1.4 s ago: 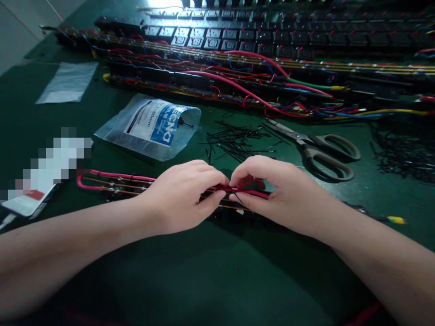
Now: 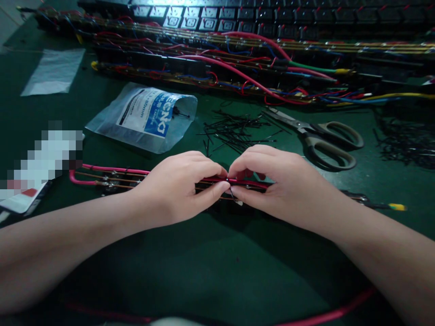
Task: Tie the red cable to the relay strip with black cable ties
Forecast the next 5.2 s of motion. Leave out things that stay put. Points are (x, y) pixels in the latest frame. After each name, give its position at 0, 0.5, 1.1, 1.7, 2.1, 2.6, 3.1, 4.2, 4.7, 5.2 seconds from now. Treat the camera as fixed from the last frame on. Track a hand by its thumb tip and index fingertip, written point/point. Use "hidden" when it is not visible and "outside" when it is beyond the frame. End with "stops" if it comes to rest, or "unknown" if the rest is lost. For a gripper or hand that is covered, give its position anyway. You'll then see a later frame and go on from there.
black cable tie: (230, 188) (230, 187) (230, 186) (230, 186) (230, 186) (230, 186) (230, 187) (228, 182) stops
left hand: (227, 182)/(225, 181) (226, 181)/(224, 185) (226, 180)/(227, 187) (226, 181)/(227, 188) (225, 180)/(226, 189) (225, 180)/(226, 189) (225, 179)/(221, 191) (221, 190)/(225, 190) (220, 186)/(225, 186) (218, 180)/(225, 187)
right hand: (234, 186)/(233, 184) (235, 187)/(233, 186) (233, 187)/(232, 186) (233, 187)/(232, 186) (232, 187)/(232, 186) (232, 187)/(232, 186) (233, 188)/(237, 188) (231, 192)/(227, 198) stops

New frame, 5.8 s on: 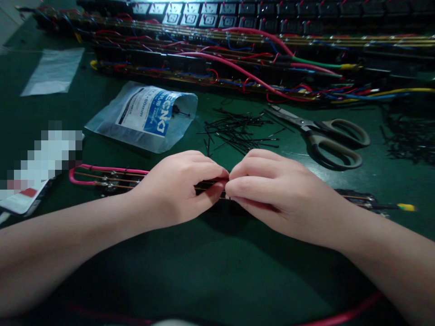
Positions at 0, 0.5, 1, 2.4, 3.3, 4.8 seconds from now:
left hand: (219, 182)/(227, 183) (218, 177)/(225, 184) (217, 179)/(224, 186) (224, 182)/(230, 185) (226, 185)/(230, 192) (227, 190)/(231, 196)
right hand: (235, 189)/(228, 199) (234, 189)/(229, 197) (239, 180)/(231, 187) (244, 178)/(236, 186) (241, 177)/(234, 186) (238, 180)/(227, 184)

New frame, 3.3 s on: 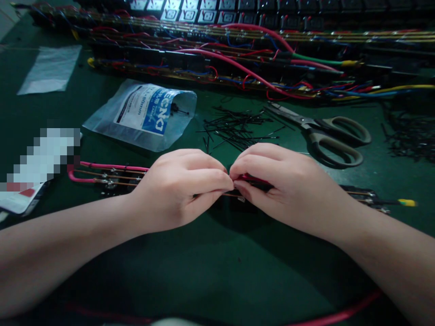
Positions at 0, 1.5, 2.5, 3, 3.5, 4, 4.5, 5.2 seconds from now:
black relay strip with copper rails: (229, 196) (231, 199) (235, 188) (235, 191) (231, 191) (229, 191) stops
long red cable: (253, 179) (253, 180) (255, 179) (266, 182) (269, 183) (269, 182) (268, 185) (269, 181)
black cable tie: (230, 175) hidden (234, 163) hidden hidden hidden hidden hidden
left hand: (225, 183)/(230, 191) (226, 188)/(230, 195) (231, 191)/(238, 174) (232, 197)/(236, 181) (231, 194)/(231, 177) stops
right hand: (240, 175)/(233, 185) (237, 179)/(227, 182) (235, 168)/(234, 173) (290, 193)/(292, 199) (329, 204)/(343, 204) (340, 207)/(360, 216) (393, 250)/(400, 266) (407, 188)/(386, 180)

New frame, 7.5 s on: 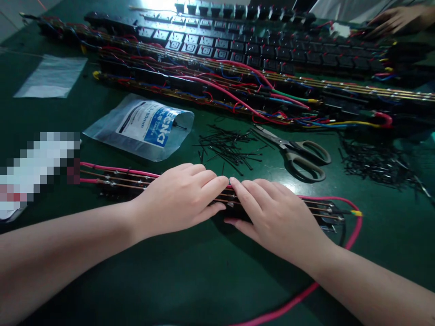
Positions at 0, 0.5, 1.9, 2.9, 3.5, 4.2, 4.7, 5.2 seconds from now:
black cable tie: (224, 169) (224, 169) (231, 178) (226, 176) (226, 174) (224, 172) stops
left hand: (223, 202)/(223, 186) (223, 203)/(224, 188) (227, 177)/(238, 177) (225, 176)/(226, 179) (223, 174)/(224, 179) (224, 172)/(224, 176) stops
right hand: (229, 214)/(230, 181) (233, 215)/(229, 184) (234, 213)/(231, 184) (232, 213)/(229, 183) (236, 213)/(228, 191) (254, 205)/(250, 217) stops

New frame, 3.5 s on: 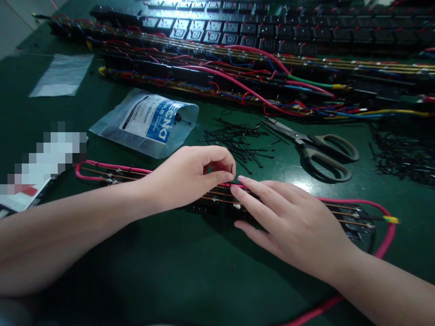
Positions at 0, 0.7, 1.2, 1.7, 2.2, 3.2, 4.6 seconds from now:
right hand: (243, 216)/(235, 191) (264, 208)/(259, 220) (266, 208)/(258, 218) (262, 207)/(258, 218) (263, 207)/(257, 216) (263, 207)/(257, 216) (258, 208)/(236, 191)

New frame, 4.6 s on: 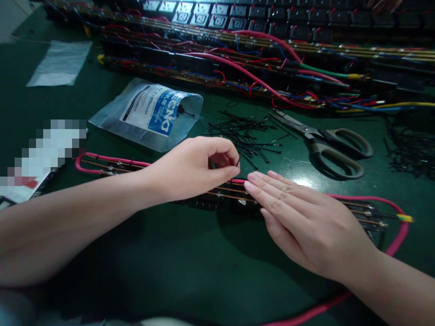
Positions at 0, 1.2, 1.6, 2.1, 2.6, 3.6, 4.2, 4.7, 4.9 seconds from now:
right hand: (265, 205)/(242, 187) (261, 208)/(243, 188) (251, 207)/(250, 178) (252, 207)/(249, 179) (251, 206)/(249, 179) (253, 207)/(249, 180) (251, 206)/(248, 180) stops

